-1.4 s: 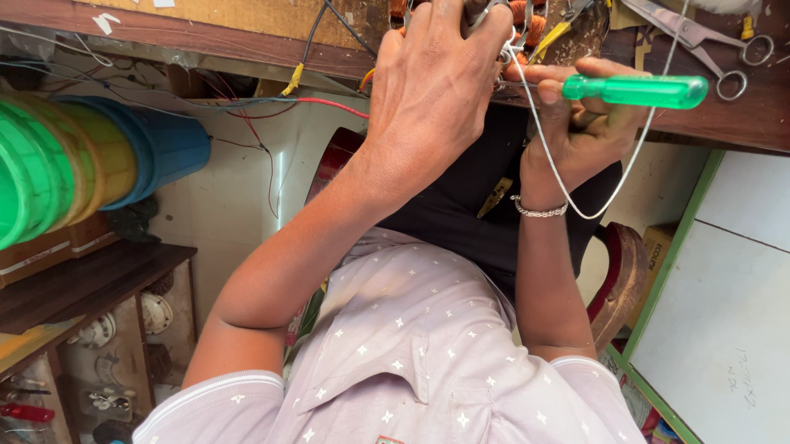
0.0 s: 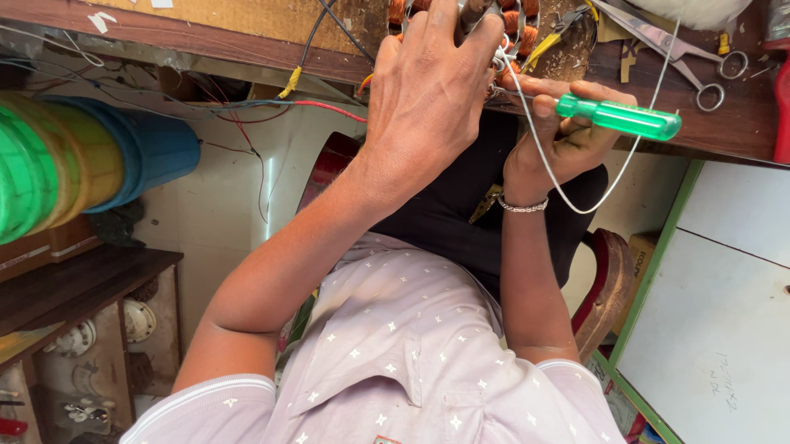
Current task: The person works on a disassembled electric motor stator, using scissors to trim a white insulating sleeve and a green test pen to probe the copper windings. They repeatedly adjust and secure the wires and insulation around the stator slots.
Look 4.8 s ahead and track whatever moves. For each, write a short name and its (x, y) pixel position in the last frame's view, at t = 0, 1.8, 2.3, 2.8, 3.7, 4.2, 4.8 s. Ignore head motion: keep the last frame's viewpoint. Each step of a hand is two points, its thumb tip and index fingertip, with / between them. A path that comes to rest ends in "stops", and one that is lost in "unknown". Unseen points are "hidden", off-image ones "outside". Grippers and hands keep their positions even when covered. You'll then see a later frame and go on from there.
copper-wound motor stator with shaft: (467, 25) (473, 30) (488, 41) (503, 22) (490, 29) (486, 29) (465, 25)
long white cord: (580, 211) (642, 190) (486, 195) stops
left hand: (486, 68)/(491, 26) (445, 130)/(443, 119) (504, 48)/outside outside outside (426, 88)/(414, 79) (428, 76)/(429, 41)
right hand: (545, 101)/(581, 86) outside (487, 161)/(472, 140) (507, 142)/(499, 90) (527, 150)/(519, 122) (546, 113)/(547, 100) (529, 52)/(521, 42)

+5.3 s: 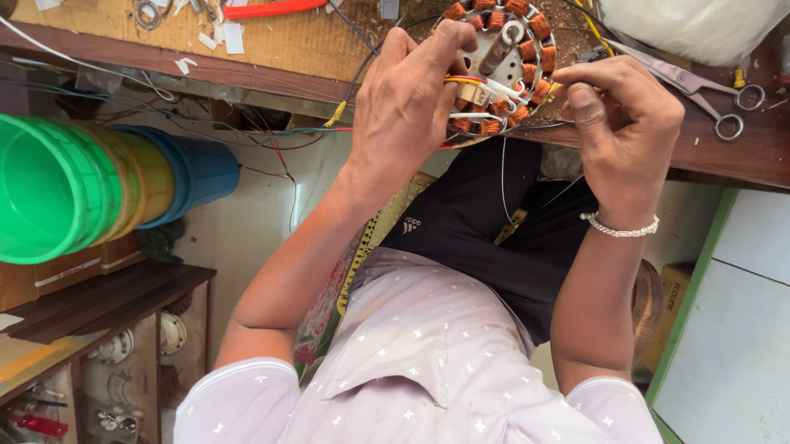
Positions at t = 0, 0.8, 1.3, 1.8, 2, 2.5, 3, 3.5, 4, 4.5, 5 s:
copper-wound motor stator with shaft: (494, 64) (492, 67) (490, 65) (487, 63) (484, 63) (482, 62) (477, 62) (476, 62) (470, 63) (474, 72) (473, 70)
left hand: (455, 85)/(467, 46) (473, 100)/(482, 42) (463, 99)/(460, 21) (479, 117)/(466, 2) (470, 107)/outside (474, 107)/(483, 12) (471, 118)/(472, 100) (468, 115)/(472, 95) (466, 125)/(475, 92) (460, 126)/(465, 105) (453, 117)/(465, 106)
right hand: (566, 76)/(562, 69) (499, 92)/(507, 75) (506, 103)/(513, 77) (491, 118)/(499, 98) (493, 116)/(499, 96) (496, 105)/(504, 89) (494, 106)/(495, 95) (511, 103)/(504, 81) (493, 103)/(497, 95) (465, 147)/(470, 123) (481, 112)/(492, 103)

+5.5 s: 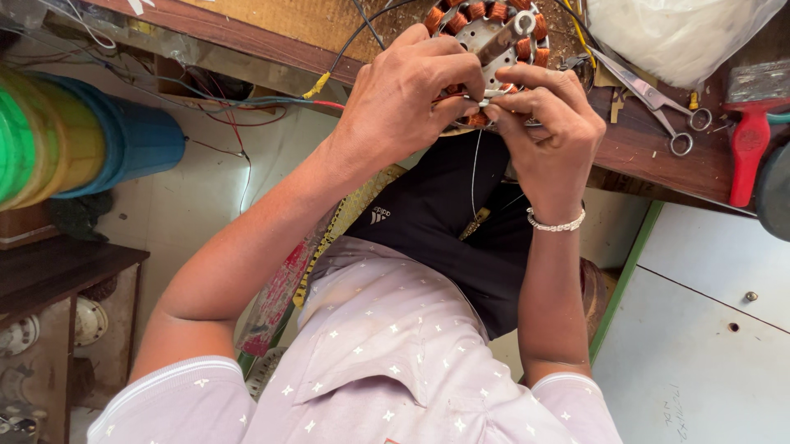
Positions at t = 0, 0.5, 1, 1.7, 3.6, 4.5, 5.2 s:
copper-wound motor stator with shaft: (488, 54) (489, 52) (489, 54) (499, 52) (518, 19) (505, 32) (506, 32)
left hand: (470, 105)/(467, 96) (478, 107)/(471, 90) (483, 105)/(483, 84) (486, 105)/(479, 87) (507, 75)/(508, 75) (494, 86)/(498, 85) (495, 84)/(507, 82)
right hand: (492, 107)/(502, 101) (494, 99)/(510, 92) (500, 98)/(503, 78) (509, 100)/(510, 80) outside outside outside

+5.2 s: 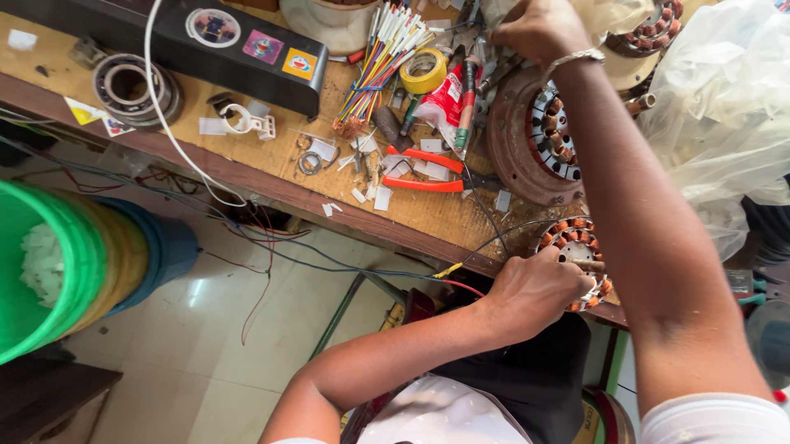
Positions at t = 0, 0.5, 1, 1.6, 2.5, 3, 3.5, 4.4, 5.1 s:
copper-wound motor stator with shaft: (571, 261) (569, 256) (592, 281) (580, 278) (583, 274) (584, 270) (585, 268) (577, 269) (574, 264)
white cable tie: hidden hidden hidden outside (590, 359) (578, 325) (573, 304) (579, 280) (570, 295)
left hand: (566, 291)/(574, 290) (544, 283)/(552, 286) (581, 300)/(580, 294) (558, 302)/(575, 296) (566, 297)/(577, 294) (564, 297)/(578, 292) (566, 299)/(578, 293) (561, 302)/(567, 291) (556, 299)/(561, 292)
right hand: (491, 38)/(507, 31) outside outside outside (600, 392)/(616, 397) (571, 351)/(587, 362) (553, 318)/(571, 327) (596, 297)/(596, 270) (573, 289)/(579, 284)

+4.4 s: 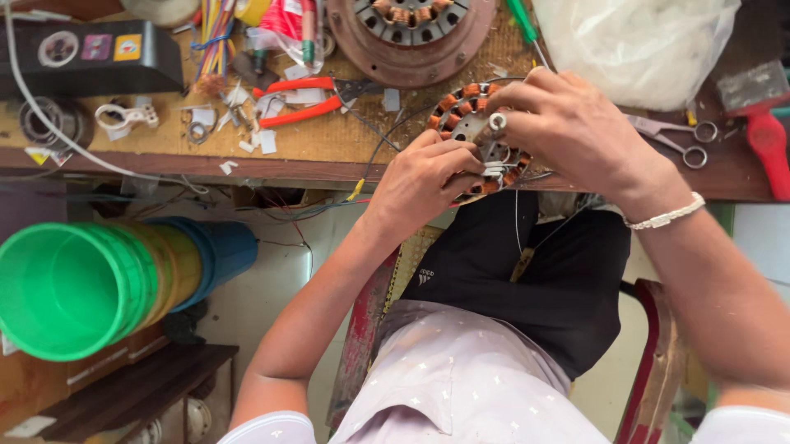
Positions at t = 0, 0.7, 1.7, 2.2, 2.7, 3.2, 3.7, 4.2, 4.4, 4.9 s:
copper-wound motor stator with shaft: (481, 138) (470, 133) (463, 133) (472, 145) (458, 129) (461, 135) (466, 137) (466, 130) stops
white cable tie: (489, 150) (480, 172) (473, 164) (470, 158) (467, 152) (470, 163) (479, 159) hidden hidden hidden
left hand: (479, 184)/(476, 168) (467, 183)/(461, 171) (459, 183)/(456, 171) (478, 183)/(469, 172) (458, 177)/(451, 165) (451, 177)/(456, 156) (457, 179)/(457, 161) (473, 188)/(471, 152) (468, 179)/(481, 153) (448, 168)/(480, 159)
right hand: (523, 164)/(503, 130) (485, 164)/(483, 155) (487, 155)/(474, 146) (475, 170)/(482, 171) (466, 133)/(479, 138) (480, 165)/(485, 150) (491, 164)/(488, 147) (584, 134)/(575, 135) (606, 151)/(593, 158) (601, 178)/(589, 176)

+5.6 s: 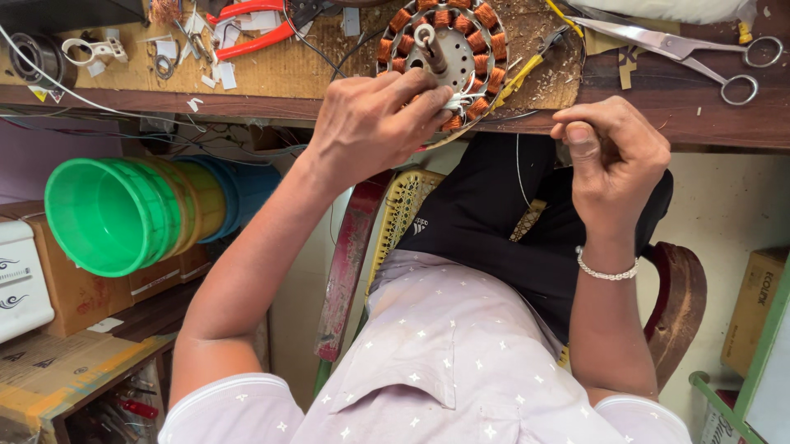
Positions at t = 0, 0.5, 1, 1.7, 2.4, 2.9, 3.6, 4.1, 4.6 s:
copper-wound motor stator with shaft: (442, 64) (432, 60) (432, 59) (434, 55) (430, 56) (425, 56) (424, 63) stops
left hand: (444, 111)/(445, 90) (402, 103)/(389, 82) (401, 107)/(394, 96) (419, 102)/(417, 84) (421, 107)/(417, 66) (438, 102)/(439, 53) (440, 109)/(430, 70) (441, 107)/(413, 63) (408, 115)/(397, 98)
right hand: (567, 118)/(560, 120) (493, 88)/(498, 82) (507, 46)/(504, 44) (513, 75)/(501, 56) (488, 76)/(490, 64) (480, 68)/(486, 56) (468, 92)/(463, 76) (485, 53)/(480, 46) (478, 85)/(482, 76)

